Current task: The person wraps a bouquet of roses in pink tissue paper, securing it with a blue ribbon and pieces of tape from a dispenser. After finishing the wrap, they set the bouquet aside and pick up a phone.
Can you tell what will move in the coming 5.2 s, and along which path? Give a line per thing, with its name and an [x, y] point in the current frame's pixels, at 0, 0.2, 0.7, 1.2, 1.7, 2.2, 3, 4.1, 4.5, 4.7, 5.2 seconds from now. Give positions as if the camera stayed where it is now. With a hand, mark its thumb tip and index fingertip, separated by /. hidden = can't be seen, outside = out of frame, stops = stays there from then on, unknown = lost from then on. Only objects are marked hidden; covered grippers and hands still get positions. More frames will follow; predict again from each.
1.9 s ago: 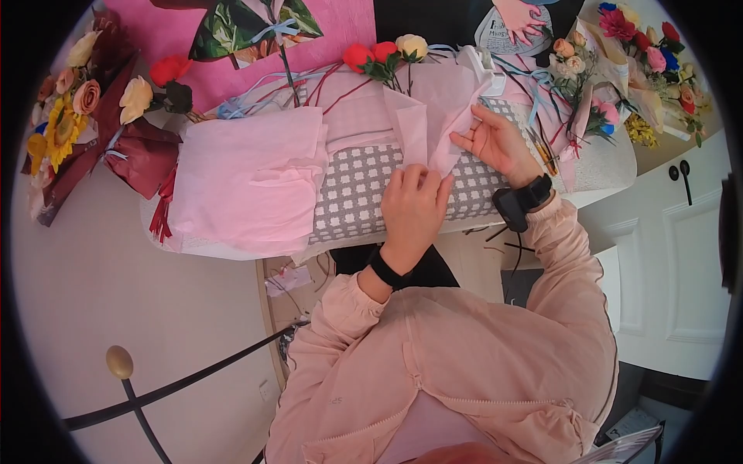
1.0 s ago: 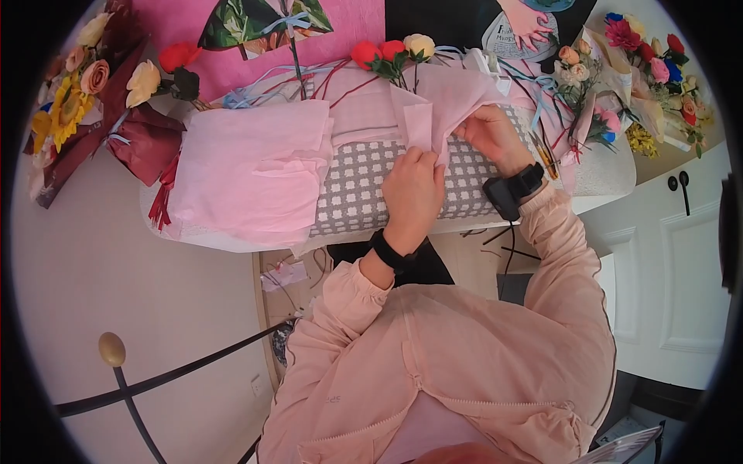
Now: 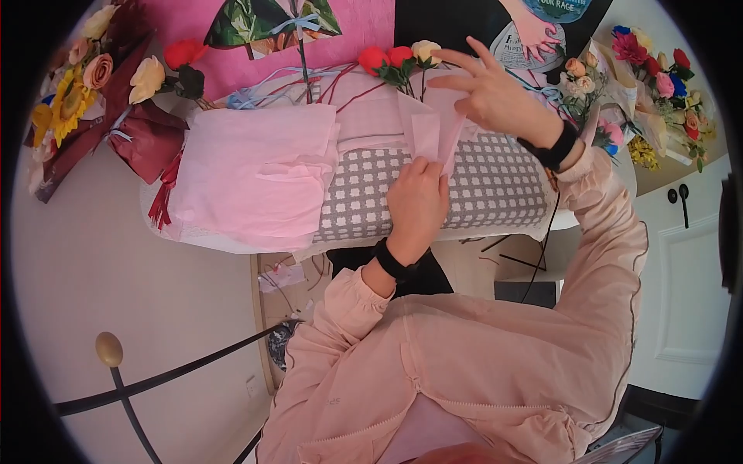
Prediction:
bunch of red and cream roses: [403, 73] [404, 73] [405, 76] [405, 78] [407, 78] [404, 77] [400, 73] [410, 81] [422, 81] stops
left hand: [443, 177]/[437, 173] [445, 177]/[438, 173] [444, 177]/[438, 176] [443, 179]/[437, 174] [426, 182]/[423, 173] [425, 186]/[420, 181] [413, 172]/[403, 147] [410, 154]/[395, 155] [417, 152]/[410, 149] [419, 165]/[414, 156] [438, 170]/[433, 166]
right hand: [472, 113]/[473, 115] [478, 79]/[475, 77] [472, 127]/[464, 125] [461, 193]/[458, 181] [445, 187]/[444, 177] [441, 185]/[441, 170] [431, 181]/[428, 173] [432, 178]/[436, 168] [434, 181]/[437, 174] [435, 181]/[438, 174] [446, 178]/[443, 165]

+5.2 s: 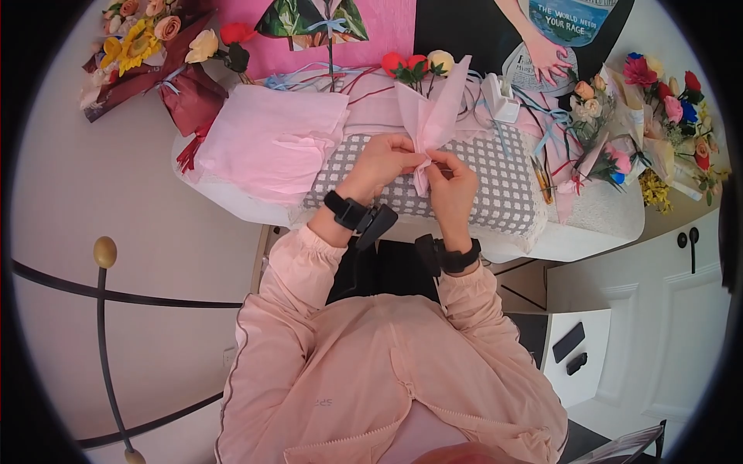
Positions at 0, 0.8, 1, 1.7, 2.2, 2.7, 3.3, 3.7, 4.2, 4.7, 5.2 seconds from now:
bunch of red and cream roses: [418, 77] [438, 22] [457, 32] [498, 46] [557, 105] [548, 103] [541, 82] [448, 28] [459, 31] [448, 23] [458, 37]
pink tissue paper sheet: [431, 119] [443, 113] [449, 123] [464, 138] [474, 168] [465, 193] [465, 188] [433, 129] [435, 114] [430, 116] [437, 119]
left hand: [423, 156]/[421, 154] [411, 176]/[413, 171] [407, 179]/[407, 173] [411, 189]/[421, 185] [407, 209]/[420, 215] [408, 232]/[413, 245] [397, 224]/[406, 240] [403, 193]/[414, 201] [415, 183]/[424, 191] [407, 184]/[418, 194] [411, 192]/[425, 199]
right hand: [429, 164]/[429, 153] [424, 175]/[424, 164] [422, 175]/[424, 165] [424, 187]/[422, 179] [557, 145]/[540, 101] [543, 113]/[516, 89] [536, 97]/[515, 98] [534, 75]/[502, 63] [463, 123]/[454, 121] [487, 103]/[468, 88] [517, 84]/[468, 59]

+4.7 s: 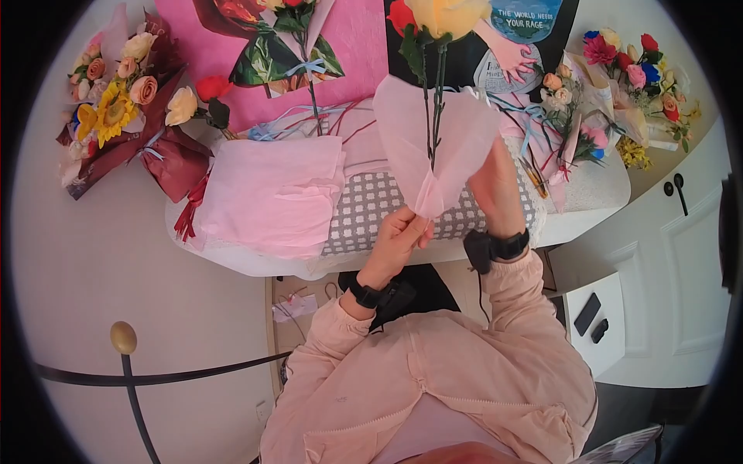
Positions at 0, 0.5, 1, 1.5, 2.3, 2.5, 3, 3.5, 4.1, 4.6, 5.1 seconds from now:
bunch of red and cream roses: [432, 52] [445, 66] [432, 57] [407, 55] [432, 59] [413, 55] [398, 45] [448, 34] [447, 49] [420, 69] [402, 67]
pink tissue paper sheet: [434, 148] [441, 149] [432, 137] [415, 135] [429, 138] [417, 138] [417, 129] [431, 120] [436, 146] [432, 165] [422, 159]
left hand: [423, 216]/[434, 222] [429, 223]/[442, 225] [428, 205]/[438, 209] [418, 202]/[429, 203] [424, 209]/[431, 222] [420, 204]/[430, 216] [420, 188]/[434, 203] [420, 188]/[426, 213] [367, 169]/[392, 158] [369, 116]/[401, 106] [351, 115]/[397, 102]
right hand: [487, 128]/[465, 115] [508, 103]/[460, 87] [465, 163]/[465, 152] [454, 164]/[457, 152] [426, 198]/[421, 203] [423, 202]/[415, 207] [426, 180]/[415, 190] [431, 183]/[413, 180] [435, 214]/[419, 196] [429, 228]/[419, 220] [429, 224]/[420, 220]

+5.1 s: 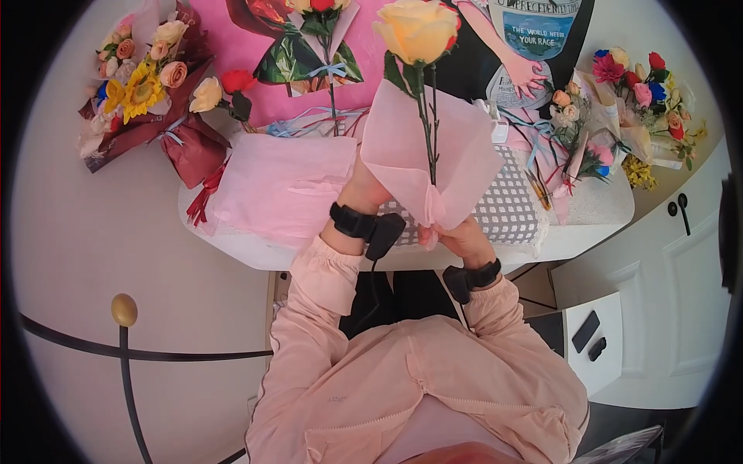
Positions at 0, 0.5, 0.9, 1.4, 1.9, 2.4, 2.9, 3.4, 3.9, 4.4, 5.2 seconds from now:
bunch of red and cream roses: [418, 75] [418, 82] [419, 90] [451, 68] [471, 58] [458, 51] [435, 62] [415, 71] [397, 96] [429, 69] [405, 75]
pink tissue paper sheet: [431, 160] [426, 165] [432, 170] [455, 157] [460, 122] [451, 125] [440, 139] [434, 144] [438, 171] [440, 154] [423, 146]
left hand: [368, 115]/[411, 107] [403, 105]/[444, 103] [350, 118]/[408, 106] [353, 101]/[406, 99] [420, 191]/[429, 181] [446, 186]/[436, 163] [448, 188]/[443, 169] [440, 175]/[429, 151] [427, 140]/[401, 83] [420, 217]/[435, 187] [447, 188]/[441, 187]
right hand: [434, 223]/[425, 219] [432, 228]/[421, 222] [433, 236]/[424, 230] [446, 218]/[436, 209] [451, 164]/[439, 159] [439, 182]/[427, 178] [440, 201]/[424, 199] [430, 217]/[418, 217] [426, 235]/[414, 239] [438, 219]/[425, 218] [421, 216]/[418, 220]

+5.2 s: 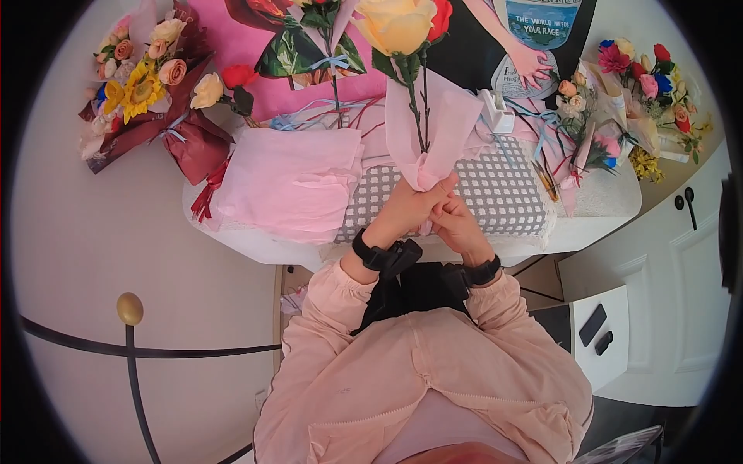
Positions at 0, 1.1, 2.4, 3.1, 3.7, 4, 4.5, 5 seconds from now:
bunch of red and cream roses: [409, 65] [387, 114] [390, 120] [390, 120] [417, 115] [446, 110] [451, 100] [436, 109]
pink tissue paper sheet: [428, 137] [423, 162] [429, 176] [421, 183] [417, 193] [429, 188] [420, 178] [413, 178]
left hand: [454, 179]/[448, 178] [427, 208]/[419, 182] [400, 202]/[382, 168] [384, 215]/[376, 200] [404, 217]/[398, 207] [392, 198]/[390, 182] [377, 193]/[362, 174] [394, 229]/[375, 205]
right hand: [428, 208]/[424, 212] [443, 195]/[439, 204] [468, 197]/[466, 204] [455, 145]/[457, 150] [425, 159]/[435, 164] [451, 154]/[462, 160] [449, 136]/[455, 143] [435, 146]/[442, 150]

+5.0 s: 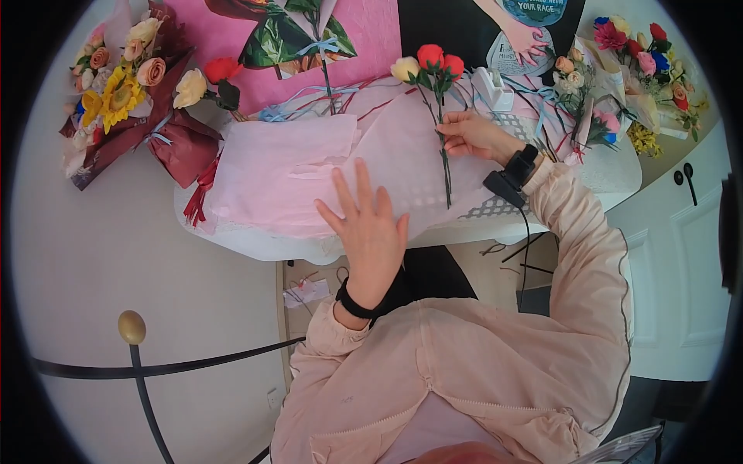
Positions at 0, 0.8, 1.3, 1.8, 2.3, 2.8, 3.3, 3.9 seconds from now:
bunch of red and cream roses: [435, 88] [457, 57] [430, 87] [432, 93] [439, 94] [441, 92] [433, 88] [433, 88]
pink tissue paper sheet: [418, 162] [428, 154] [426, 168] [430, 164] [442, 149] stops
left hand: [401, 217]/[380, 193] [418, 206]/[450, 188] [419, 230]/[450, 211] [443, 230]/[457, 213] [449, 182]/[442, 181] [436, 168]/[423, 166] [452, 189]/[455, 172] [449, 189]/[451, 167]
right hand: [436, 127]/[444, 131] [460, 100]/[467, 106] [434, 117]/[438, 122] [462, 151]/[445, 139] [468, 174]/[445, 148] [466, 157]/[448, 140] [472, 172]/[458, 133] [499, 182]/[480, 155]

